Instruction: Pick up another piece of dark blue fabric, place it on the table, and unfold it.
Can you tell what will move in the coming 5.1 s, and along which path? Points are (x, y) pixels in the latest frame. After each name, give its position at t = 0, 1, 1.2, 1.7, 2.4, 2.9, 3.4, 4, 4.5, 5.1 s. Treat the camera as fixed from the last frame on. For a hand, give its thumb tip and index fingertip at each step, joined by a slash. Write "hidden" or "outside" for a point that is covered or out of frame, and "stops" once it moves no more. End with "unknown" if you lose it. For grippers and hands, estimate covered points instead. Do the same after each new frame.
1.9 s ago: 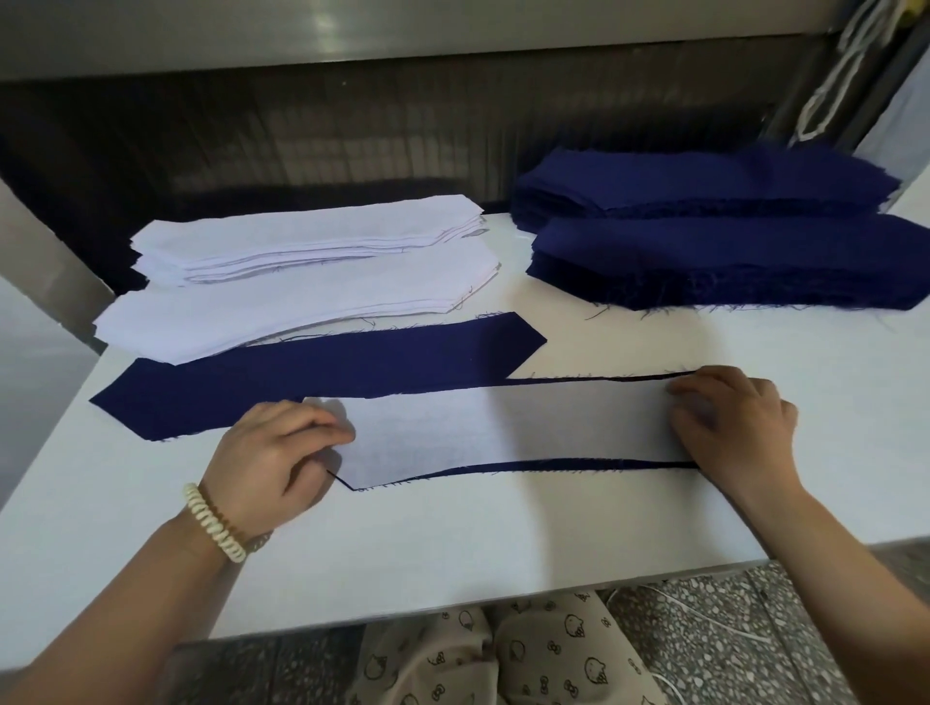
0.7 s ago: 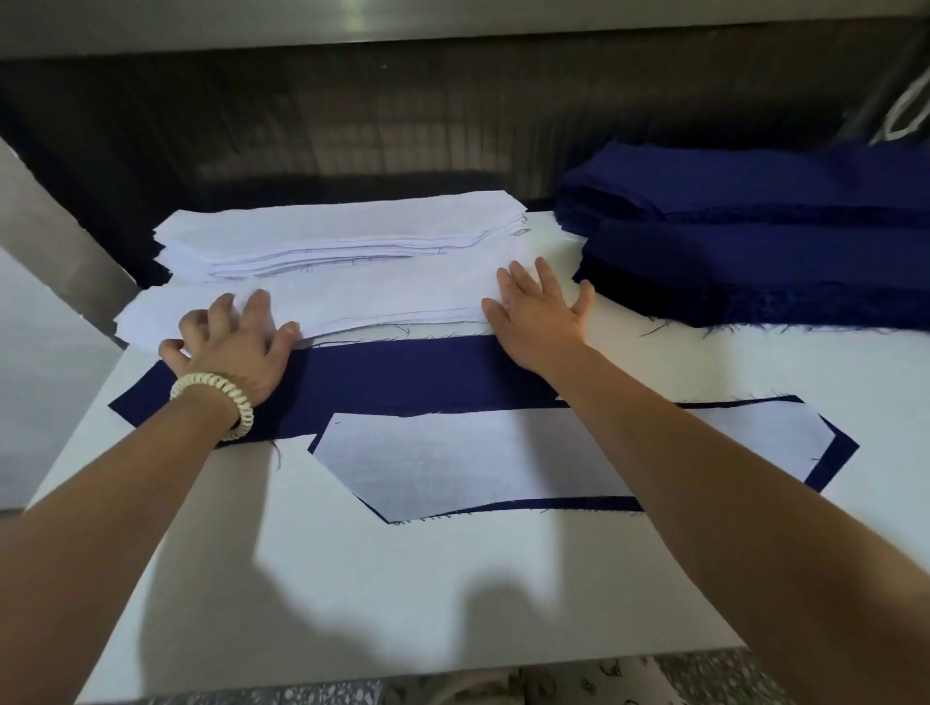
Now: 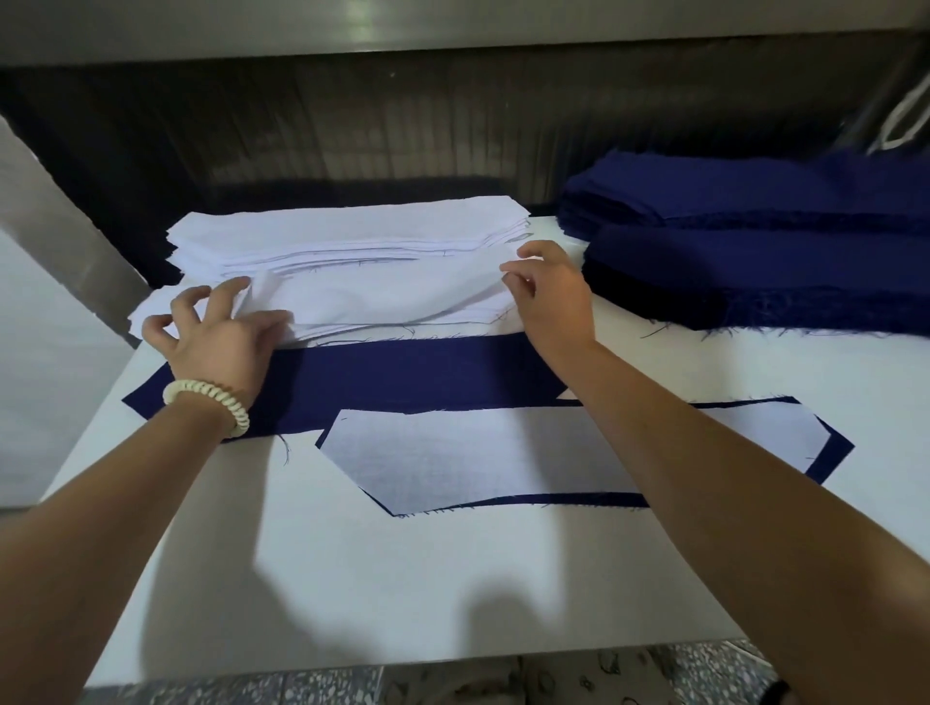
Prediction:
white paper pattern strip: (356, 294) (475, 360) (492, 371) (515, 367) (574, 445) (573, 446) (577, 452) (581, 454) (579, 454) (601, 433)
left hand: (278, 320)/(286, 325) (313, 370)/(330, 367) (317, 384)/(334, 376) (305, 380)/(331, 370) (344, 418)/(360, 419) (355, 437)/(371, 427) (351, 449)/(372, 439) (357, 451)/(376, 441) (349, 453)/(376, 447) (341, 372)/(346, 350)
right hand: (512, 269)/(503, 267) (680, 347)/(662, 331) (679, 365)/(662, 349) (701, 372)/(689, 364) (774, 416)/(756, 414) (789, 431)/(764, 416) (789, 434)/(767, 422) (790, 448)/(763, 429) (790, 446)/(755, 426) (622, 378)/(593, 371)

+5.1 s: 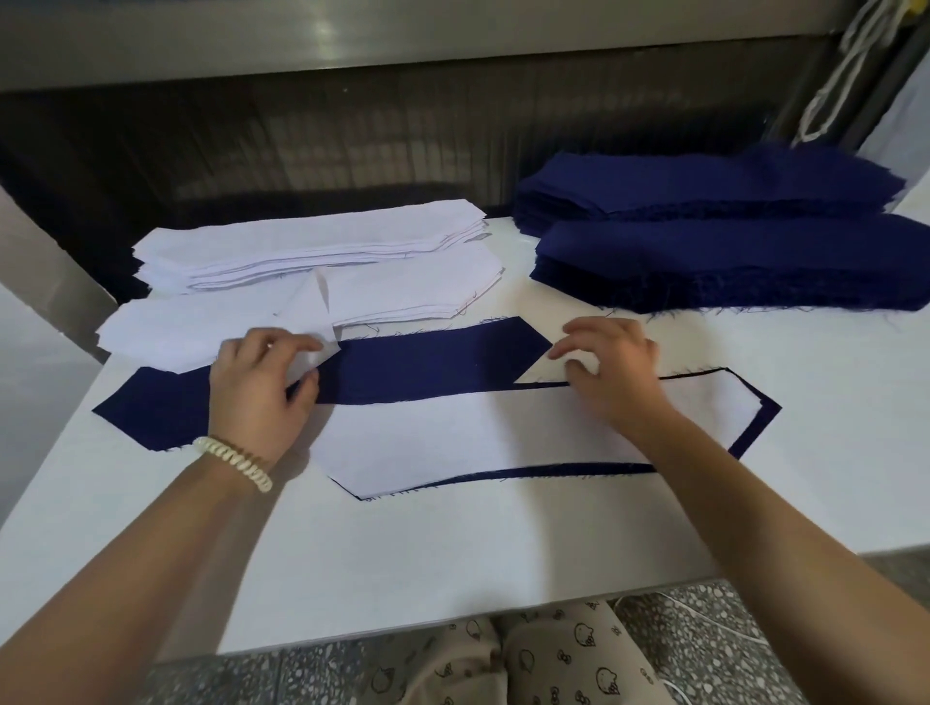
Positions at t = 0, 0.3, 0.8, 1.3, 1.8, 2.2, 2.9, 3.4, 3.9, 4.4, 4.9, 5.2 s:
white paper pattern strip: (283, 308) (283, 308) (262, 308) (232, 312) (287, 301) (303, 301) stops
dark blue fabric strip: (738, 244) (738, 244) (738, 244) (738, 244) (738, 244) (738, 244) (738, 244) (738, 244) (740, 263) (734, 255) (667, 273) (570, 339)
left hand: (307, 369)/(311, 348) (306, 363)/(279, 307) (296, 363)/(252, 300) (170, 294)/(176, 280) (117, 280)/(108, 255) (244, 312)/(255, 297) (485, 285)/(492, 273) (566, 268)/(567, 239) (584, 238)/(583, 225) (593, 195)/(597, 198) (469, 288)/(484, 267) (395, 337)/(423, 327)
right hand: (572, 360)/(546, 355) (452, 337)/(422, 341) (357, 333)/(338, 316) (320, 313)/(307, 283) (230, 333)/(207, 322) (295, 314)/(270, 304) (556, 267)/(551, 234) (583, 267)/(586, 250) (591, 244)/(597, 249) (679, 232)/(668, 207) (781, 280)/(759, 263) (750, 327)/(729, 311)

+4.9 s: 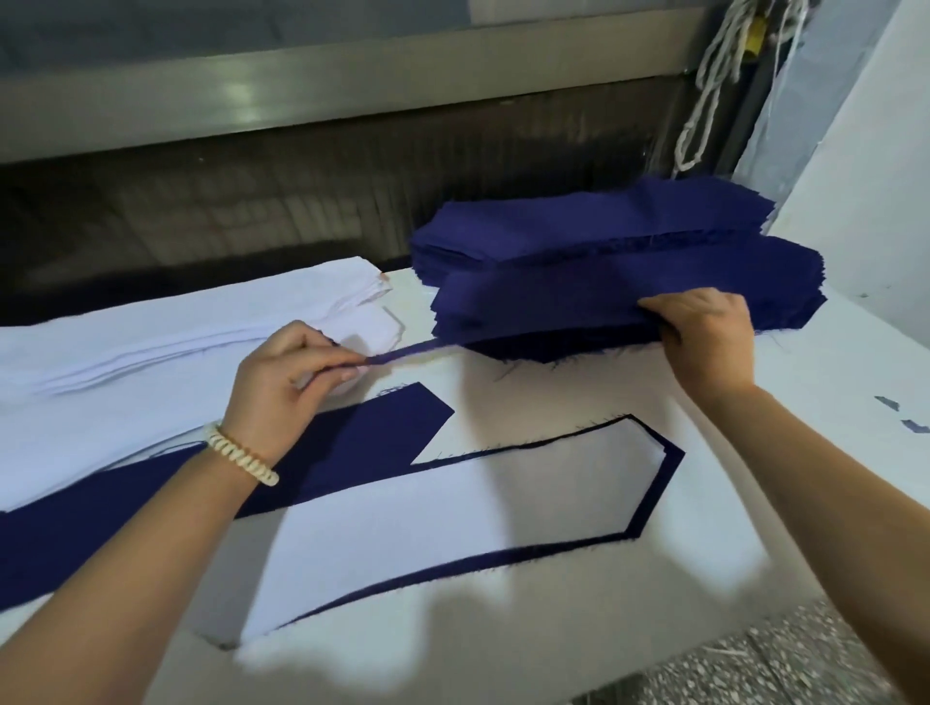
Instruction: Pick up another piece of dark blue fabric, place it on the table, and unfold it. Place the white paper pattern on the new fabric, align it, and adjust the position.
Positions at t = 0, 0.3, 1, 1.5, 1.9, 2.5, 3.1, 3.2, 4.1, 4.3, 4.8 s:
dark blue fabric strip: (581, 302) (497, 379) (452, 465) (437, 485) (438, 488) (437, 492) (440, 489) (440, 488) (434, 492) (424, 482) (320, 439)
left hand: (347, 369)/(360, 345) (268, 436)/(299, 420) (168, 541)/(188, 535) (149, 579)/(183, 582) (160, 595)/(192, 604) (174, 610)/(210, 612) (241, 574)/(152, 552) (239, 570)/(159, 551) (168, 541)/(155, 518) (147, 537)/(117, 514) (15, 484)/(21, 490)
right hand: (670, 318)/(648, 301) (648, 369)/(625, 355) (636, 485)/(595, 477) (631, 494)/(595, 495) (635, 485)/(597, 493) (650, 485)/(609, 481) (609, 460)/(662, 422) (609, 459)/(651, 421) (620, 443)/(624, 395) (626, 440)/(620, 413) (498, 398)/(495, 380)

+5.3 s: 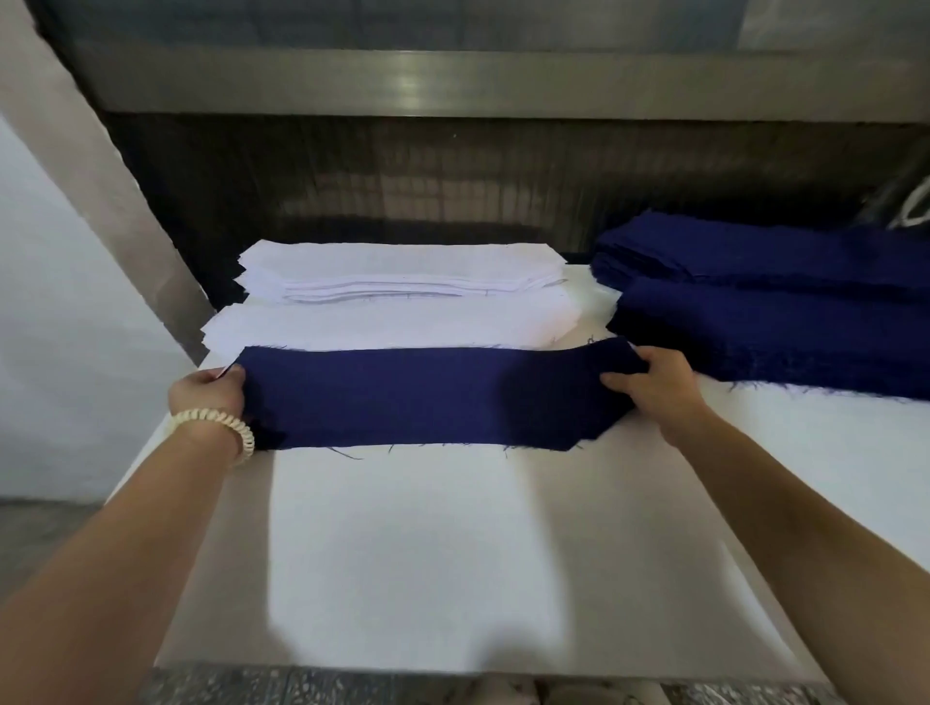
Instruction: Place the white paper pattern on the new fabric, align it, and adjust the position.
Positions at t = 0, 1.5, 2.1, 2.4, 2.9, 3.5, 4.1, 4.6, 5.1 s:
dark blue fabric strip: (806, 320) (806, 320) (844, 323) (821, 323) (701, 369) (619, 468) (591, 497) stops
left hand: (238, 369)/(234, 370) (625, 308)/(628, 290) (673, 302)/(684, 296) (650, 304)/(672, 300) (549, 328)/(548, 351) (437, 462)/(451, 442) (423, 473)/(441, 447) (428, 452)/(409, 430) (422, 421)/(398, 401)
right hand: (599, 376)/(604, 361) (697, 300)/(693, 310) (690, 308)/(682, 299) (784, 340)/(766, 295) (767, 407)/(753, 369) (668, 500)/(656, 468) (611, 460)/(589, 413) (575, 423)/(566, 390) (546, 380)/(547, 346)

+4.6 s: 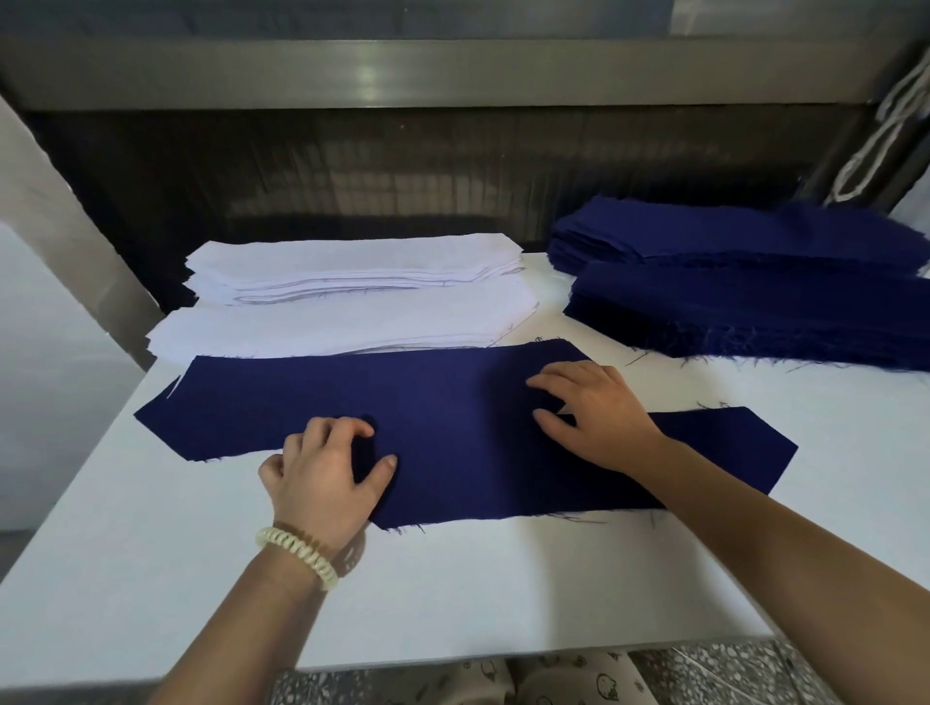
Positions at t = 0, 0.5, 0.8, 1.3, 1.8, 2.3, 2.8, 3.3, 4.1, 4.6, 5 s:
white paper pattern strip: (344, 318) (344, 318) (344, 318) (351, 323) (383, 325) (483, 395) (535, 451) (543, 459) (540, 460) (546, 459) (543, 471)
left hand: (388, 445)/(369, 425) (381, 415)/(358, 397) (341, 350)/(310, 325) (304, 337)/(265, 328) (280, 341)/(285, 321) (341, 436)/(377, 406) (338, 485)/(385, 462) (334, 476)/(398, 444) (346, 471)/(384, 464) (342, 487)/(374, 464) (346, 442)/(358, 432)
right hand: (534, 407)/(525, 376) (505, 366)/(505, 333) (477, 323)/(482, 286) (474, 322)/(480, 285) (527, 308)/(522, 284) (646, 377)/(628, 346) (739, 468)/(701, 429) (740, 453)/(720, 426) (758, 460)/(727, 441) (750, 447)/(723, 449) (674, 417)/(655, 412)

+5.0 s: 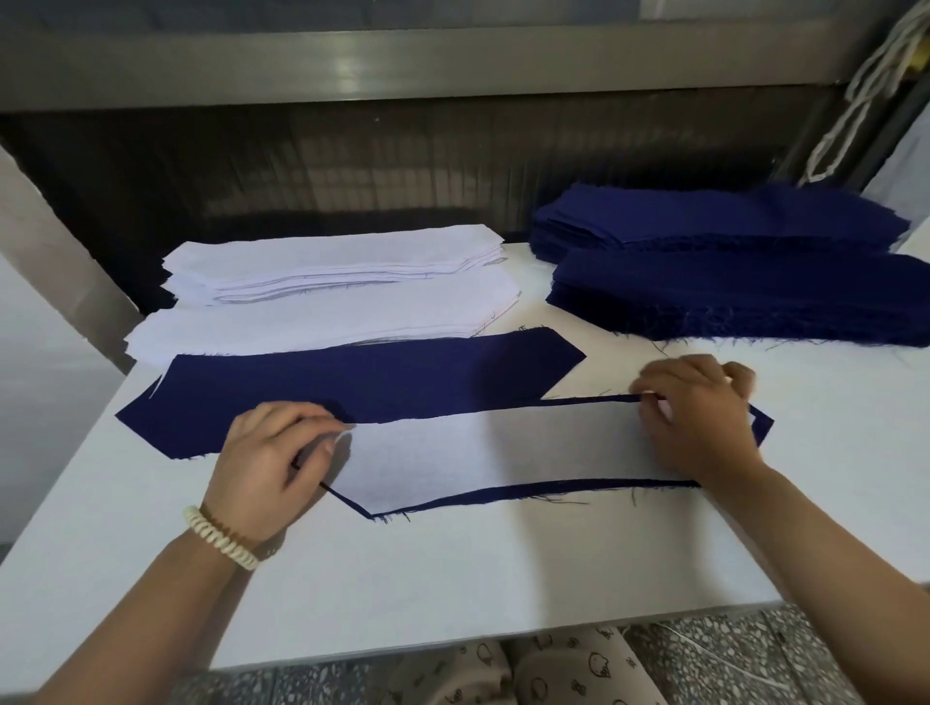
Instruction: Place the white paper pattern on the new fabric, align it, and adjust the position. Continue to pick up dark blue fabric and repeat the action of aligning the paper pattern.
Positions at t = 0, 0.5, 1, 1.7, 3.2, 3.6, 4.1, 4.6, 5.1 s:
white paper pattern strip: (327, 311) (327, 311) (344, 308) (470, 391) (518, 443) (523, 443) (523, 445) (525, 445) (539, 442)
left hand: (329, 435)/(342, 426) (285, 333)/(269, 307) (298, 341)/(271, 331) (342, 417)/(354, 415) (318, 461)/(339, 460) (325, 463)/(350, 461) (320, 466)/(342, 464) (308, 455)/(335, 449) (422, 382)/(424, 378)
right hand: (655, 398)/(636, 394) (473, 323)/(464, 288) (472, 318)/(460, 276) (617, 370)/(602, 366) (710, 426)/(683, 420) (721, 425)/(688, 421) (717, 432)/(686, 414) (723, 425)/(695, 409) (662, 331)/(659, 299)

